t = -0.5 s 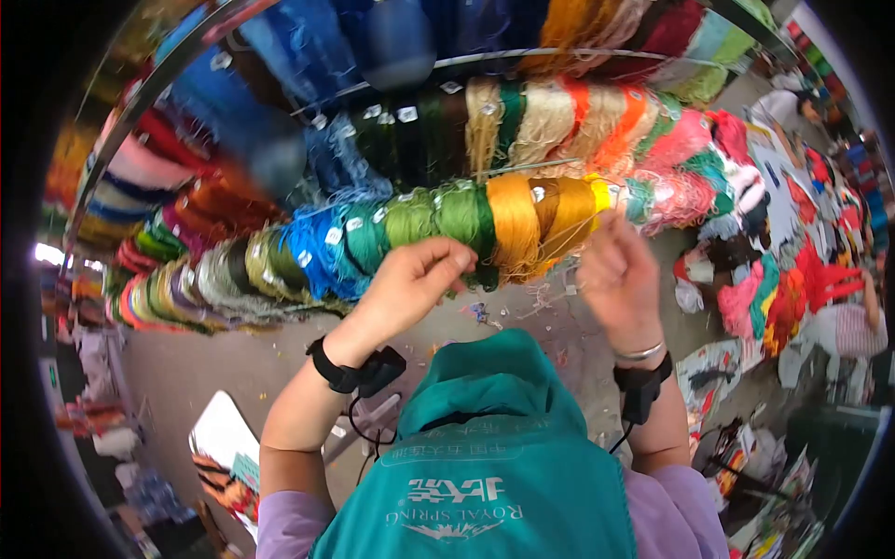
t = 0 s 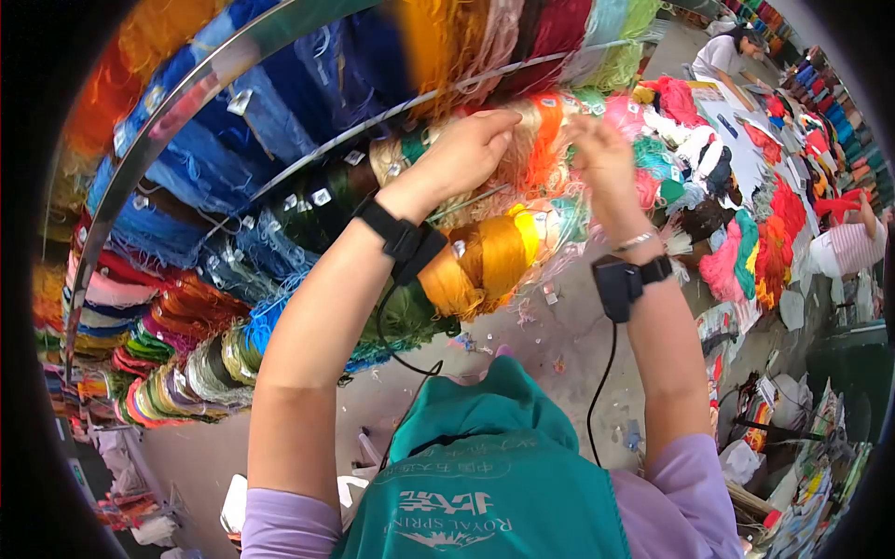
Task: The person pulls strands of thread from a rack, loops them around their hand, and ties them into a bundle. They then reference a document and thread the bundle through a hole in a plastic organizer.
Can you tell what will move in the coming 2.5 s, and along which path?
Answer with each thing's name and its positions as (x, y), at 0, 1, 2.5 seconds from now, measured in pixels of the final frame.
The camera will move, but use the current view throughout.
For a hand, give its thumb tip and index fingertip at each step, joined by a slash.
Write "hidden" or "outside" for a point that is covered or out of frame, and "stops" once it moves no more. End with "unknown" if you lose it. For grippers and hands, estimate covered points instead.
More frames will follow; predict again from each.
pale peach thread strands: (548, 140) (539, 135) (663, 302)
left hand: (505, 137)/(515, 119) (512, 121)/(526, 101) (513, 123)/(528, 101)
right hand: (571, 133)/(574, 118) (540, 136)/(540, 133) (750, 428)/(748, 427)

